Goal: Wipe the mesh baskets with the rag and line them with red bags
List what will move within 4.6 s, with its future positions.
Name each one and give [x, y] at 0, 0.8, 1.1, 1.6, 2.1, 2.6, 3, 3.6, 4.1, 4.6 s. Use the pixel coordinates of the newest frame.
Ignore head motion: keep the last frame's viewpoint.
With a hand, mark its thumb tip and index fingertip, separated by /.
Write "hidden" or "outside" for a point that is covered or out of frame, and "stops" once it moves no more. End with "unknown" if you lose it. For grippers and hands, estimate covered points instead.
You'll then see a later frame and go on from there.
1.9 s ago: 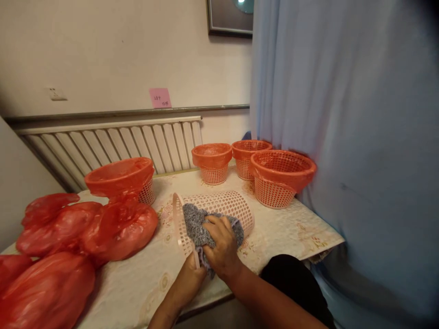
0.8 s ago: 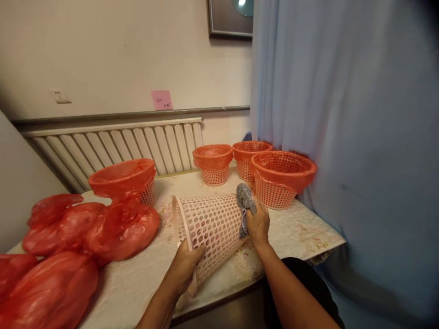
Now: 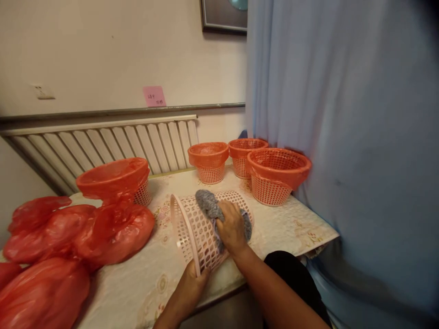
pale pink mesh basket: [208, 228] [209, 219] [209, 220] [206, 229] [204, 227] [205, 218] [202, 229] [191, 225] [183, 228] [196, 221]
gray knitted rag: [215, 212] [205, 236] [201, 232] [234, 197] [244, 206] [198, 241] [221, 203] [232, 215] [214, 223] [196, 231]
left hand: [213, 262]/[217, 254] [211, 254]/[213, 248] [211, 260]/[213, 252] [216, 271]/[218, 258] [207, 245]/[207, 230] [208, 251]/[211, 247] [214, 263]/[219, 254] [203, 245]/[203, 235] [192, 230]/[193, 221] [214, 260]/[216, 240]
right hand: [221, 218]/[215, 207] [210, 247]/[205, 233] [209, 244]/[200, 227] [240, 204]/[238, 196] [248, 208]/[246, 205] [205, 253]/[198, 238] [229, 209]/[225, 202] [235, 215]/[234, 214] [217, 228]/[215, 221] [207, 242]/[197, 230]

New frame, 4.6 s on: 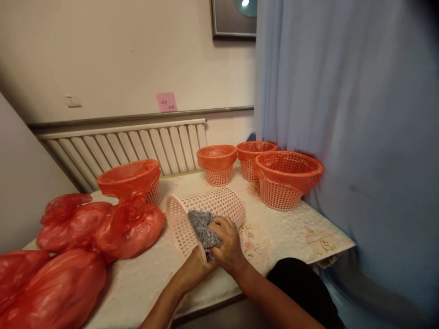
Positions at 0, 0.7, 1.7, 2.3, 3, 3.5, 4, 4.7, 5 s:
pale pink mesh basket: [204, 221] [210, 232] [212, 221] [213, 229] [213, 223] [212, 232] [211, 229] [213, 226] [214, 225]
gray knitted rag: [204, 230] [245, 200] [203, 238] [249, 199] [203, 235] [220, 212] [221, 214] stops
left hand: [221, 260]/[224, 240] [220, 291]/[225, 267] [210, 254]/[213, 246] [213, 268]/[218, 260] [212, 261]/[217, 257] [218, 279]/[223, 267] [215, 257]/[216, 248] [213, 256]/[214, 251] [212, 258]/[214, 252]
right hand: [215, 242]/[205, 229] [252, 205]/[251, 198] [209, 251]/[202, 235] [255, 203]/[254, 198] [210, 249]/[204, 233] [230, 219]/[225, 211] [232, 222]/[226, 213] [231, 224]/[225, 214] [231, 226]/[225, 214]

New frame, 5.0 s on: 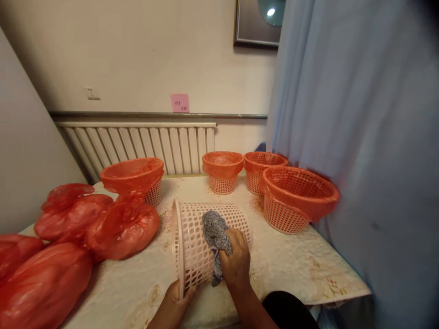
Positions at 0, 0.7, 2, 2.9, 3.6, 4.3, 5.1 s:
pale pink mesh basket: [209, 242] [208, 238] [202, 242] [202, 241] [202, 240] [202, 242] [203, 235]
gray knitted rag: [216, 235] [218, 239] [218, 237] [219, 237] [218, 236] [242, 225] [189, 265]
left hand: [201, 282]/[205, 273] [201, 283]/[206, 272] [199, 294]/[205, 276] [201, 288]/[207, 273] [203, 281]/[208, 268] [196, 287]/[204, 280] [190, 276]/[199, 276]
right hand: [227, 248]/[223, 232] [228, 249]/[225, 235] [227, 246]/[225, 234] [227, 247]/[224, 233] [227, 246]/[225, 233] [247, 232]/[248, 225] [193, 280]/[190, 265]

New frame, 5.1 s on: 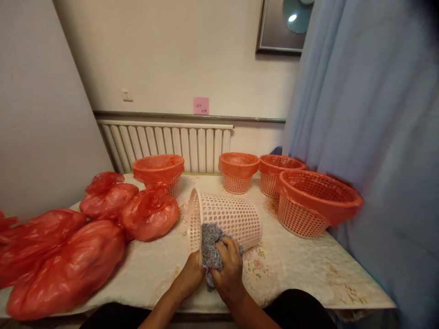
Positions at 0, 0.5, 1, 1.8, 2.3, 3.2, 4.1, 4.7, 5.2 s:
pale pink mesh basket: [224, 223] [224, 232] [223, 233] [224, 230] stops
gray knitted rag: [213, 247] [217, 236] [219, 238] [217, 241] [217, 242] [217, 243] stops
left hand: [212, 257]/[220, 258] [218, 274]/[224, 263] [220, 274]/[226, 264] [219, 262]/[222, 263] [217, 264]/[222, 262] stops
right hand: [215, 260]/[214, 247] [225, 248]/[221, 233] [228, 251]/[224, 235] [226, 255]/[221, 239] [225, 255]/[221, 240] [224, 256]/[221, 241] stops

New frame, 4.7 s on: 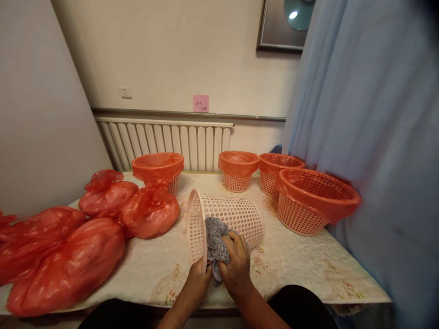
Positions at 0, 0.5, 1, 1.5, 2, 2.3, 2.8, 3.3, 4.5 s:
pale pink mesh basket: [223, 227] [223, 227] [224, 227] [224, 227] [224, 227] [224, 227] [220, 229] [215, 223] [216, 235]
gray knitted rag: [217, 241] [216, 242] [216, 243] [216, 243] [216, 243] [217, 243] [233, 223] [244, 231] [261, 236]
left hand: [216, 261]/[220, 260] [217, 262]/[220, 260] [217, 263]/[220, 262] [217, 264]/[220, 262] [216, 264]/[219, 262] [215, 265]/[219, 263] [217, 262]/[222, 258] [212, 252]/[218, 246] [214, 279]/[219, 272]
right hand: [224, 254]/[220, 239] [224, 255]/[220, 240] [224, 257]/[220, 240] [224, 257]/[220, 241] [225, 259]/[221, 241] [225, 259]/[220, 242] [242, 233]/[238, 222] [245, 241]/[247, 232] [264, 244]/[264, 237]

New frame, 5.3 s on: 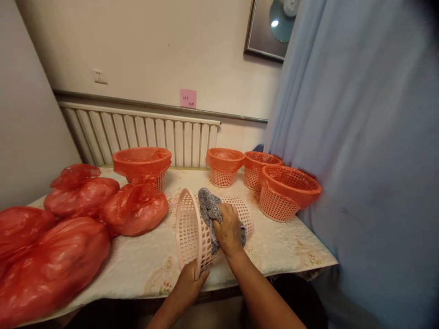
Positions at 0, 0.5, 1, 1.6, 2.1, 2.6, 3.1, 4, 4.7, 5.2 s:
pale pink mesh basket: [211, 229] [209, 223] [209, 222] [211, 226] [210, 222] [210, 221] [211, 224] stops
gray knitted rag: [212, 212] [232, 204] [237, 229] [203, 211] [216, 212] [243, 226] [204, 221] [248, 206] [208, 215] [213, 216]
left hand: [212, 266]/[216, 257] [209, 244]/[213, 235] [208, 247]/[213, 240] [206, 257]/[212, 249] [205, 243]/[209, 232] [206, 248]/[213, 239] [203, 255]/[210, 246] [208, 245]/[214, 237] [207, 256]/[214, 247] [208, 241]/[213, 231]
right hand: [220, 218]/[214, 210] [238, 209]/[235, 205] [239, 238]/[241, 228] [211, 219]/[206, 209] [225, 219]/[219, 212] [246, 235]/[245, 228] [210, 231]/[206, 219] [254, 212]/[251, 208] [214, 222]/[209, 211] [225, 222]/[218, 213]

